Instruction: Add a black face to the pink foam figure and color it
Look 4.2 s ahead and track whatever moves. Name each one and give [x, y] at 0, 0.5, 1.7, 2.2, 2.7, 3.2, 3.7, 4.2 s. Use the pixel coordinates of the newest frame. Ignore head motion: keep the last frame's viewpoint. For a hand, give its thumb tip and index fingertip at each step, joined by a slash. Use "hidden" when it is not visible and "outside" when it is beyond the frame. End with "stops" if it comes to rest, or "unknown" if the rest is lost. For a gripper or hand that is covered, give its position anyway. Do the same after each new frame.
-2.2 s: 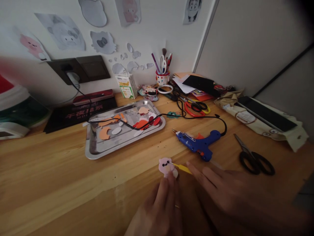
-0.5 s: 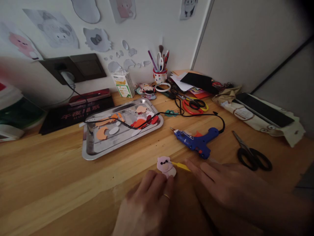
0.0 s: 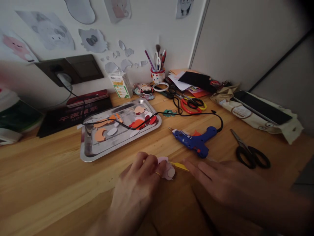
pink foam figure: [167, 168] [166, 169] [167, 168] [167, 169] [165, 169] [158, 189] stops
yellow tweezers: [181, 167] [182, 167] [184, 172] [188, 178] [232, 135] [175, 171] [171, 174] [173, 176]
left hand: [154, 170]/[163, 165] [155, 171]/[163, 163] [167, 173]/[170, 168] [166, 175]/[171, 166] [163, 177]/[162, 157] [165, 202]/[152, 175] [161, 197]/[154, 181] [161, 195]/[154, 181]
right hand: [214, 174]/[187, 164] [216, 174]/[191, 164] [218, 181]/[194, 174] [217, 187]/[195, 179] [218, 153]/[211, 156] [168, 177]/[162, 181] [164, 178]/[158, 183] [164, 180]/[158, 186]

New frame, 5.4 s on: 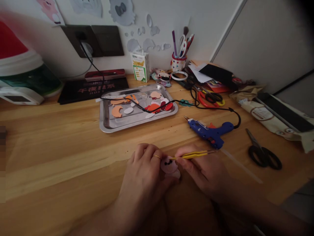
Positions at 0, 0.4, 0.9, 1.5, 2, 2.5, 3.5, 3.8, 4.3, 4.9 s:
pink foam figure: [170, 167] [170, 167] [170, 167] [169, 167] [165, 158] [180, 133] [184, 128] [184, 131] [185, 131] [181, 129]
yellow tweezers: [193, 155] [192, 154] [190, 154] [194, 154] [216, 138] [196, 120] [196, 113] [194, 117] [195, 117] [200, 122]
left hand: [173, 174]/[168, 161] [173, 175]/[167, 162] [173, 174]/[167, 162] [172, 174]/[168, 162] [168, 163]/[162, 150] [192, 142]/[176, 122] [186, 133]/[180, 113] [189, 135]/[182, 116] [189, 134]/[181, 111] [168, 117]/[164, 133]
right hand: [180, 157]/[173, 162] [181, 157]/[174, 162] [182, 158]/[175, 161] [183, 158]/[178, 161] [207, 142]/[201, 150] [189, 124]/[178, 129] [191, 119]/[182, 124] [190, 124]/[179, 122] [190, 123]/[179, 122] [191, 126]/[192, 137]

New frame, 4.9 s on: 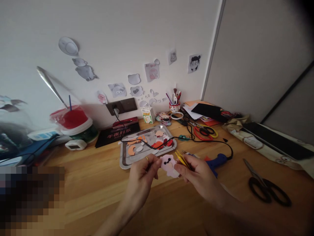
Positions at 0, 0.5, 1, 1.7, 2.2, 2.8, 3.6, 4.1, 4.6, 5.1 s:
pink foam figure: [169, 165] [169, 169] [163, 168] [162, 172] [163, 173] [163, 173] [164, 172] [149, 170] [161, 167] [164, 169]
yellow tweezers: [182, 159] [179, 162] [185, 160] [175, 167] [174, 166] [173, 166] [179, 166] [180, 166] [185, 166] [180, 166]
left hand: [160, 158]/[158, 169] [167, 165]/[163, 153] [164, 162]/[165, 163] [165, 163]/[167, 164] [166, 163]/[168, 165] [164, 163]/[167, 167] [164, 163]/[165, 155] [154, 157]/[157, 161] [165, 163]/[159, 158] [169, 166]/[163, 158]
right hand: [175, 163]/[179, 171] [172, 167]/[176, 174] [187, 163]/[177, 156] [194, 169]/[178, 163] [194, 173]/[178, 163] [189, 176]/[176, 165] [188, 168]/[179, 163] [189, 169]/[179, 161] [190, 167]/[184, 163] [192, 167]/[185, 163]

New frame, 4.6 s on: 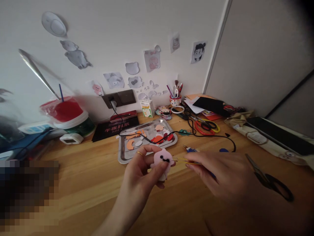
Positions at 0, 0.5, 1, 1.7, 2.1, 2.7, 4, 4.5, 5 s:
pink foam figure: [163, 163] [166, 165] [166, 164] [167, 165] [167, 165] [166, 166] stops
yellow tweezers: [189, 162] [183, 162] [185, 160] [188, 157] [183, 164] [180, 163] [185, 166] [180, 165] [186, 164]
left hand: [167, 160]/[161, 153] [171, 162]/[165, 154] [172, 163]/[168, 152] [174, 164]/[168, 153] [175, 165]/[167, 155] [175, 163]/[162, 155] [175, 165]/[166, 158] stops
right hand: [194, 163]/[187, 159] [196, 164]/[188, 159] [199, 162]/[190, 160] [201, 161]/[192, 157] [197, 171]/[188, 164] [197, 175]/[184, 163] [195, 173]/[187, 166] [203, 175]/[187, 172] unknown

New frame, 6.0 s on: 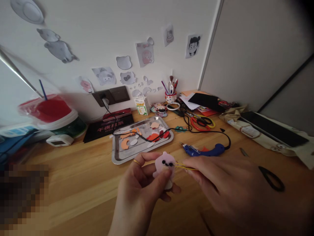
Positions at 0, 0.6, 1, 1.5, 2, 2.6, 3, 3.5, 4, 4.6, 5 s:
pink foam figure: [165, 168] [164, 168] [163, 168] [167, 168] [166, 168] [161, 161] [168, 166] [165, 167] [166, 165] [163, 164] [163, 165]
yellow tweezers: [185, 168] [179, 166] [178, 166] [192, 158] [187, 169] [191, 157] [190, 153] [188, 171] [203, 148] [186, 167] [183, 164]
left hand: [173, 166]/[161, 157] [172, 164]/[161, 157] [173, 164]/[161, 158] [174, 165]/[163, 158] [176, 170]/[171, 162] [168, 161]/[152, 139] [175, 168]/[163, 148] [178, 170]/[167, 153] [175, 166]/[166, 154] [173, 163]/[162, 155] [173, 165]/[163, 157]
right hand: [198, 170]/[184, 164] [196, 174]/[184, 168] [190, 171]/[182, 168] [202, 163]/[192, 162] [193, 172]/[184, 169] [184, 161]/[177, 150] [181, 151]/[182, 162] [184, 162]/[173, 164] [183, 147]/[187, 156] [188, 171]/[185, 169] [192, 168]/[184, 162]

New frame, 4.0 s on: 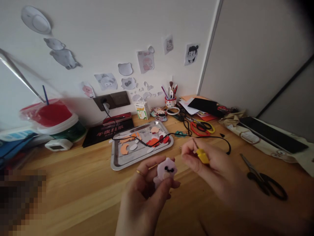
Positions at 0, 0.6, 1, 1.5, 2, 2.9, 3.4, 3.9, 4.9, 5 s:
yellow tweezers: [202, 155] [186, 175] [183, 171] [185, 167] [184, 170] [186, 172] [182, 172] [182, 171] [181, 173] [180, 173]
right hand: [183, 155]/[187, 164] [188, 179]/[184, 176] [192, 176]/[184, 169] [192, 169]/[189, 168] [191, 172]/[187, 165] [195, 175]/[192, 172] [192, 175]/[190, 179] [193, 174]/[192, 179] [191, 177]/[187, 178] [191, 177]/[188, 180]

